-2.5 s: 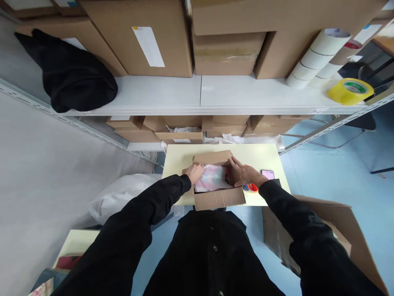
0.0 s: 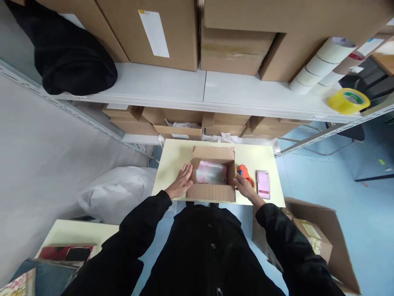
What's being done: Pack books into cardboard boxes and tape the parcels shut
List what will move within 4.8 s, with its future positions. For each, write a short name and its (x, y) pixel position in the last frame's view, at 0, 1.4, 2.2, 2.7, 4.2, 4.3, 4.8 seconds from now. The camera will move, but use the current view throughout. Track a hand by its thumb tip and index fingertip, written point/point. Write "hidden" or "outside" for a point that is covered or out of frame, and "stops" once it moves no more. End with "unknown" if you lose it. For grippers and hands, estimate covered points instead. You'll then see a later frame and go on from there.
blue and orange tape dispenser: (244, 175) (244, 175) (244, 175) (244, 175) (209, 164) (204, 165) (198, 167)
left hand: (195, 183)/(194, 167) (193, 175)/(187, 163) (196, 189)/(193, 162) (205, 181)/(202, 161) (195, 185)/(195, 165) (194, 184)/(190, 163) (190, 166)/(191, 164)
right hand: (234, 179)/(230, 176) (232, 170)/(238, 157) (233, 183)/(233, 168) (224, 186)/(231, 165) (230, 157)/(235, 164) (223, 157)/(229, 165) (216, 159)/(222, 165)

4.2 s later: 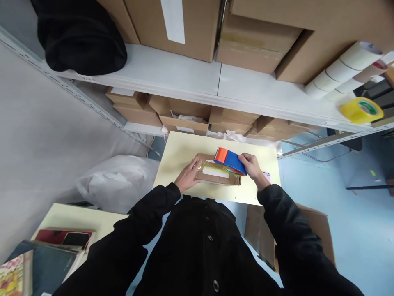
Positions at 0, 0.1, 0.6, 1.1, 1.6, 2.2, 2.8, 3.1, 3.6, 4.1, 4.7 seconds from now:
blue and orange tape dispenser: (230, 161) (226, 161) (221, 162) (220, 162) (221, 162) (227, 164) (228, 164) (227, 165) (227, 166) (228, 167) (265, 174)
left hand: (200, 180)/(201, 160) (199, 179)/(197, 157) (198, 161)/(198, 159) (207, 159)/(206, 159) (203, 159)/(200, 159) (189, 157)/(185, 157) (185, 160)/(182, 162) (193, 165)/(190, 162) (200, 174)/(194, 154) (206, 184)/(207, 153) (206, 183)/(207, 154)
right hand: (240, 155)/(243, 163) (233, 155)/(237, 163) (225, 156)/(230, 163) (226, 156)/(230, 163) (225, 157)/(230, 164) (233, 158)/(239, 165) (231, 160)/(236, 165) (230, 160)/(236, 166) (230, 161)/(234, 166) (230, 162)/(235, 166) (269, 169)/(277, 175)

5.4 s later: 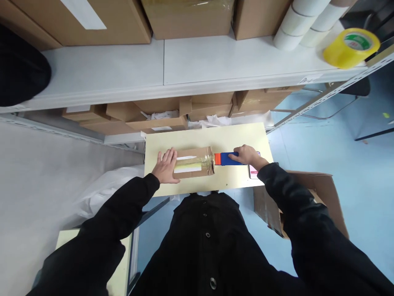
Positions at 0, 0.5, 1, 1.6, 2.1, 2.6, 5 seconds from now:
blue and orange tape dispenser: (230, 159) (239, 158) (230, 159) (242, 147) (233, 153) (232, 156) (233, 164)
left hand: (182, 181)/(179, 151) (208, 181)/(216, 158) (207, 179)/(216, 159) (197, 174)/(194, 146) (172, 181)/(163, 161) (172, 179)/(169, 170) unknown
right hand: (229, 156)/(238, 157) (237, 154)/(245, 157) (226, 155)/(236, 153) (247, 149)/(251, 151) (233, 165)/(234, 162) (228, 168)/(231, 160) (240, 171)/(239, 173)

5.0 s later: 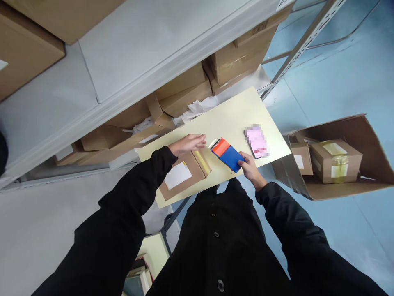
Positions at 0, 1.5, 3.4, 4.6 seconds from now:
small cardboard box with white labels: hidden (187, 169) (181, 175) (184, 177)
blue and orange tape dispenser: (227, 155) (233, 178) (229, 176) (223, 149)
right hand: (236, 161)/(237, 162) (235, 170)/(235, 180) (231, 167)/(232, 177) (221, 138)/(224, 144)

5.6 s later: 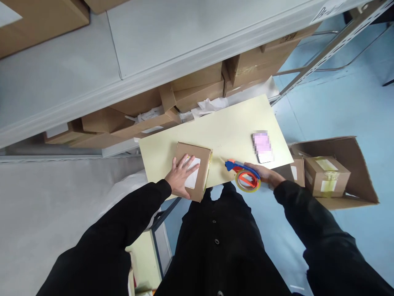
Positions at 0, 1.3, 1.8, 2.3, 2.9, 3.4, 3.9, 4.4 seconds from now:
small cardboard box with white labels: (191, 171) (192, 164) (194, 164) (189, 158) (193, 162) (194, 161) (191, 170) (193, 175)
blue and orange tape dispenser: hidden (239, 164) (241, 187) (222, 145) (228, 149) (250, 176) (219, 158) (217, 156)
left hand: (189, 198)/(198, 165) (199, 166)/(204, 139) (200, 164)/(200, 137) (189, 152)/(168, 140) (207, 151)/(207, 132) (207, 150)/(207, 132) (186, 148)/(174, 147) (200, 152)/(203, 145)

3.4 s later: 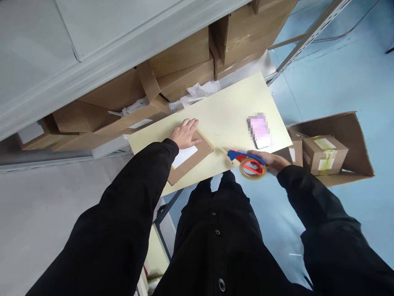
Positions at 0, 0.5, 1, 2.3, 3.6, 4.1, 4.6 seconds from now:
small cardboard box with white labels: (188, 154) (186, 163) (188, 168) (189, 166) (181, 158) stops
blue and orange tape dispenser: (248, 164) (214, 147) (212, 145) (239, 188) hidden (232, 146) (238, 156)
left hand: (201, 140)/(199, 121) (178, 140)/(165, 140) (193, 143)/(196, 136) (188, 137)/(189, 139) (194, 168)/(204, 146) (195, 167)/(203, 146) (197, 162)/(197, 141)
right hand: (244, 153)/(243, 162) (215, 136)/(215, 143) (210, 134)/(211, 140) (238, 175)/(236, 185) unknown

